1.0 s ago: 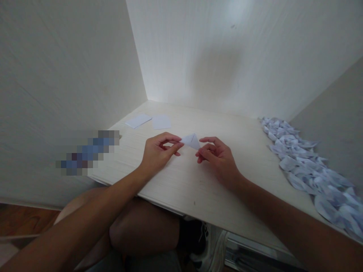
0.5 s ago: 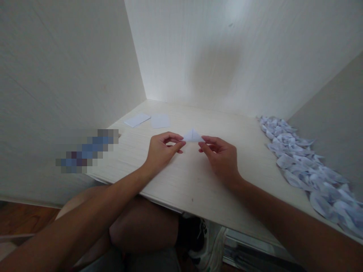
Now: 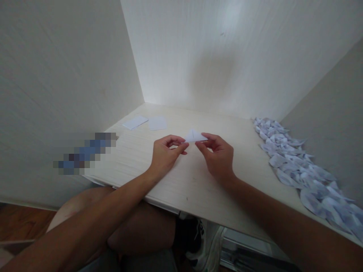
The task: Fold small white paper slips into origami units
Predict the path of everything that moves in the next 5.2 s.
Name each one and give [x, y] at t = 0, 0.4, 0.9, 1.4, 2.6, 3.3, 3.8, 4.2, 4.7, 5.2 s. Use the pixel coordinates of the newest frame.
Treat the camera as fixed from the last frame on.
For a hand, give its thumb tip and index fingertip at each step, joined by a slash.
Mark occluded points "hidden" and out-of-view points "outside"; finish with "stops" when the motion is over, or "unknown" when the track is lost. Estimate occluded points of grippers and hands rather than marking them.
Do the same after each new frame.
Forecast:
folded white paper slip: [195, 136] [199, 135] [200, 131] [203, 129] [208, 138] [208, 137] [209, 137] [211, 137] [203, 138] [201, 138]
left hand: [190, 143]/[185, 142] [194, 143]/[190, 142] [193, 136]/[192, 134] [198, 132]/[193, 128] [199, 139]/[200, 141] [203, 144]/[207, 146] [203, 145]/[206, 148] [204, 144]/[207, 147] [196, 140]/[198, 141] [193, 139]/[195, 140]
right hand: [196, 141]/[200, 133] [200, 140]/[204, 132] [205, 136]/[207, 129] [208, 133]/[208, 128] [206, 137]/[205, 134] [211, 136]/[206, 131] [207, 137]/[204, 131] [211, 135]/[206, 131] [206, 136]/[201, 139] [204, 137]/[203, 137]

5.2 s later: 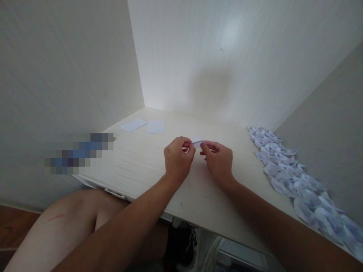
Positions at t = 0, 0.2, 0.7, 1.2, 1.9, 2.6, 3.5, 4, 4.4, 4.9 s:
folded white paper slip: [197, 143] [198, 142] [202, 138] [191, 142] [193, 141] [197, 140] [198, 140] [197, 141] [190, 146] [182, 156]
left hand: [190, 143]/[192, 144] [191, 143]/[193, 144] [201, 144]/[202, 145] [193, 141]/[186, 132] [192, 138]/[190, 136] [194, 139]/[193, 136] [194, 138]/[194, 140] [194, 139]/[194, 139] [188, 143]/[189, 143] [181, 157]/[183, 153]
right hand: [201, 142]/[200, 142] [202, 141]/[201, 141] [202, 141]/[209, 143] [193, 146]/[196, 146] [197, 140]/[195, 141] [200, 142]/[195, 137] [199, 140]/[204, 134] [198, 142]/[202, 137] [194, 146]/[195, 143] [185, 154]/[185, 153]

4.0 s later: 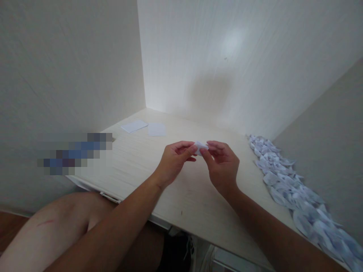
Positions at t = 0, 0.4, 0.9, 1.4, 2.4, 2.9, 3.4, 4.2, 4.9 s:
folded white paper slip: [200, 147] [193, 152] [184, 162] [182, 171] [181, 170] [182, 166] [183, 168] [183, 164] [186, 168]
left hand: [198, 145]/[197, 145] [192, 149]/[192, 149] [183, 162]/[185, 159] [182, 169]/[181, 170] [182, 170]/[180, 162] [181, 163]/[180, 159] [187, 163]/[184, 161] [186, 169]/[185, 160] [185, 170]/[184, 161]
right hand: [201, 149]/[206, 144] [197, 153]/[198, 149] [187, 160]/[187, 159] [184, 165]/[184, 166] [183, 168]/[183, 164] [183, 162]/[182, 159] [181, 164]/[183, 163] [184, 160]/[188, 163] [184, 163]/[186, 171]

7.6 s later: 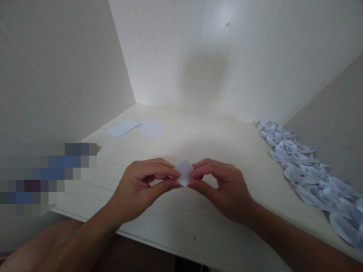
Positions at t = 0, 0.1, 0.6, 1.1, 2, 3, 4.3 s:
left hand: [180, 183]/[184, 178] [180, 180]/[182, 174] [180, 180]/[181, 173] [183, 179]/[184, 179] [183, 173]/[186, 172] [185, 172]/[184, 170] [188, 173]/[186, 171]
right hand: [187, 184]/[188, 179] [187, 183]/[188, 181] [190, 181]/[189, 177] [189, 180]/[190, 182] [192, 171]/[192, 172] [193, 170]/[197, 172] [184, 177]/[185, 171]

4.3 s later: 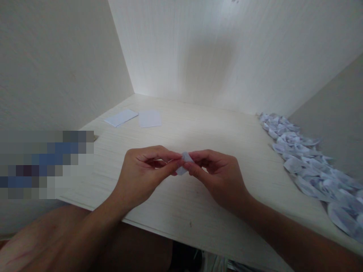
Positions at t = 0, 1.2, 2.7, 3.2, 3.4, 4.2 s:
folded white paper slip: [185, 162] [181, 161] [184, 162] [182, 171] [183, 171] [183, 162]
left hand: [186, 161]/[184, 158] [182, 160]/[179, 157] [185, 161]/[184, 159] [187, 169]/[184, 170] [187, 168]/[182, 170] [180, 161]/[179, 157]
right hand: [182, 164]/[183, 159] [185, 165]/[184, 161] [185, 162]/[185, 166] [183, 169]/[185, 177] [183, 169]/[188, 179] [186, 168]/[184, 162]

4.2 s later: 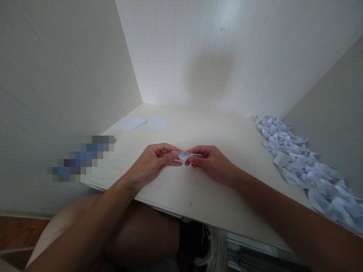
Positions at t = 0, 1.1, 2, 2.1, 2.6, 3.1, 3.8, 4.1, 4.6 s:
folded white paper slip: [184, 156] [188, 149] [187, 153] [187, 153] [187, 155] [184, 160] [181, 161] [184, 157] [186, 156]
left hand: [181, 154]/[180, 152] [183, 148]/[185, 147] [184, 153]/[184, 147] [184, 154]/[184, 148] [185, 157]/[187, 148] [184, 162]/[188, 152] [181, 166]/[182, 158] [184, 161]/[183, 154] [187, 157]/[185, 152]
right hand: [186, 160]/[184, 156] [191, 151]/[192, 147] [190, 153]/[191, 153] [189, 155]/[191, 154] [189, 158]/[191, 156] [186, 162]/[187, 158] [182, 165]/[183, 162] [183, 160]/[184, 158] [186, 157]/[185, 155]

